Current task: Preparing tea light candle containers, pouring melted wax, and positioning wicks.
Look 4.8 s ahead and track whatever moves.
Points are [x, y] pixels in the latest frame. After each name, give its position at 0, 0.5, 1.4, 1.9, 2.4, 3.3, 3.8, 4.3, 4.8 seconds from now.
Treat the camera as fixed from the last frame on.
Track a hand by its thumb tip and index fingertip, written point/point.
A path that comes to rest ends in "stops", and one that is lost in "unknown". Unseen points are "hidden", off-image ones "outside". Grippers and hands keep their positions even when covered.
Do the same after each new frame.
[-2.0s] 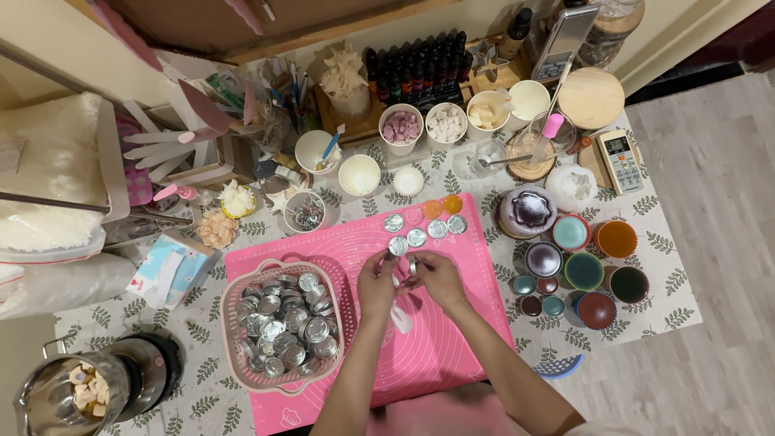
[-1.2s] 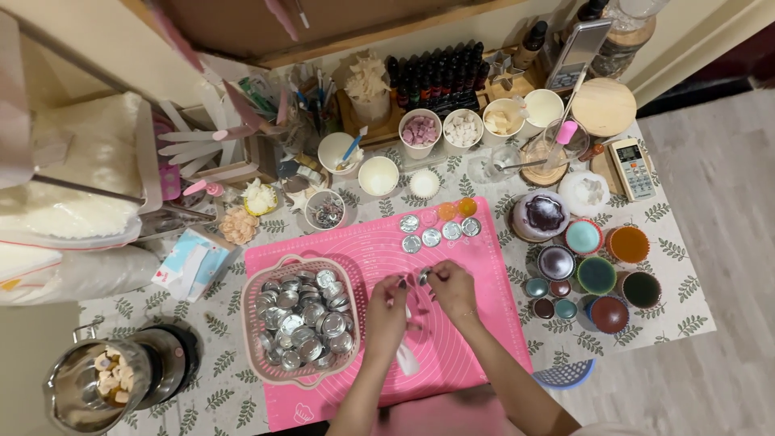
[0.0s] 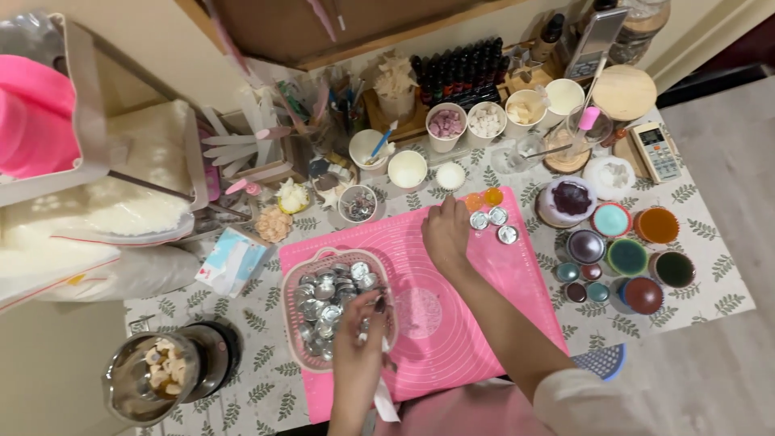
white tissue: [385, 401] [329, 410] [336, 415] [339, 418] [326, 409] [355, 382] [406, 362] [430, 361] [428, 357]
aluminum tea light cup: hidden hidden hidden hidden hidden [386, 291] [447, 264] [476, 251] [478, 237]
aluminum tea light cup: hidden hidden hidden hidden hidden [377, 296] [418, 284] [439, 283] [427, 276]
left hand: [380, 314]/[380, 294] [332, 319]/[332, 296] [337, 287]/[325, 276] [341, 337]/[322, 322] [338, 328]/[335, 310] [383, 318]/[373, 283] [423, 306]/[412, 268] [444, 302]/[432, 271] [421, 287]/[427, 282]
right hand: [429, 222]/[433, 215] [418, 222]/[419, 216] [599, 397]/[616, 390] [507, 352]/[497, 338] [371, 314]/[361, 302] [392, 289]/[384, 284] [452, 261]/[443, 253] [483, 256]/[482, 259] [483, 249]/[488, 251]

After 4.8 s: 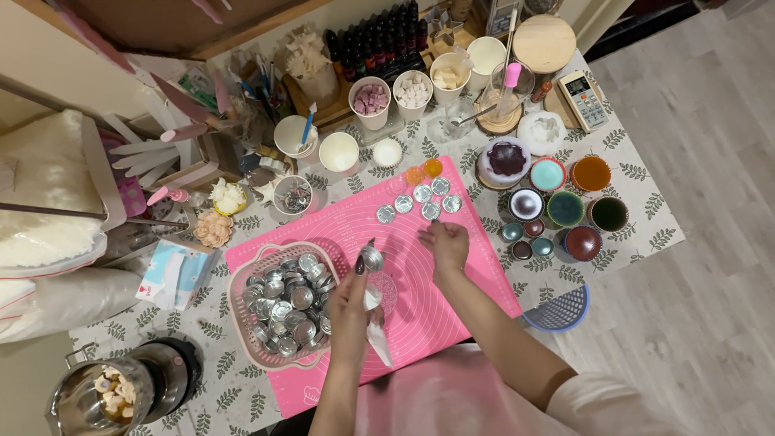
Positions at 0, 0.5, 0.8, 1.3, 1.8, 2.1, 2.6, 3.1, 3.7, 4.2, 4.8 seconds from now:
white tissue: [378, 339] [375, 346] [376, 345] [387, 338] [385, 342] [388, 356] [395, 358] [362, 392] [397, 278] stops
aluminum tea light cup: [372, 259] [381, 265] [381, 263] [391, 263] [427, 254] [501, 268] [460, 256] [415, 226] stops
left hand: [364, 271]/[373, 265] [367, 266]/[403, 262] [371, 266]/[394, 267] [374, 262]/[395, 276] [377, 267]/[376, 265] [386, 279]/[386, 274] [401, 284]/[401, 275] [353, 308]/[358, 301] [375, 240]/[379, 232] [371, 230]/[375, 222] [376, 229]/[378, 224]
right hand: [435, 224]/[440, 225] [396, 284]/[391, 244] [392, 283]/[391, 252] [407, 267]/[403, 258] [438, 264]/[430, 263] [508, 277]/[502, 275] [471, 264]/[467, 262] [419, 237]/[418, 237] [434, 233]/[435, 232] [444, 229]/[445, 225] [438, 240]/[433, 238]

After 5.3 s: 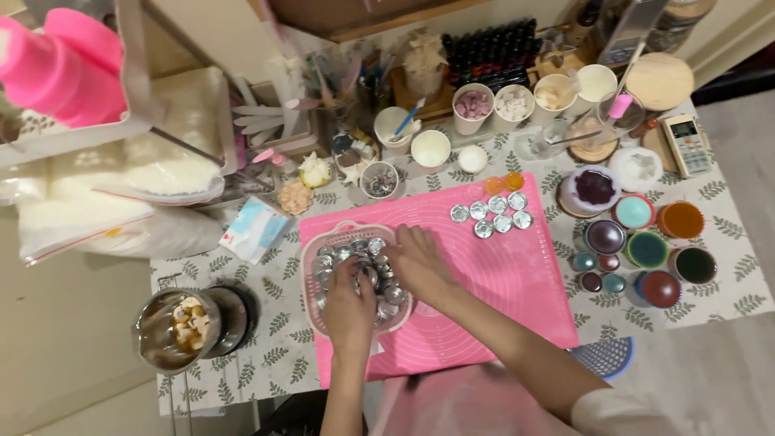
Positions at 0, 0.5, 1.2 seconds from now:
white tissue: [375, 345] [365, 344] [352, 342]
aluminum tea light cup: hidden [435, 228] [454, 226]
right hand: [397, 267]/[385, 255] [439, 239]/[438, 234] [418, 260]/[417, 248]

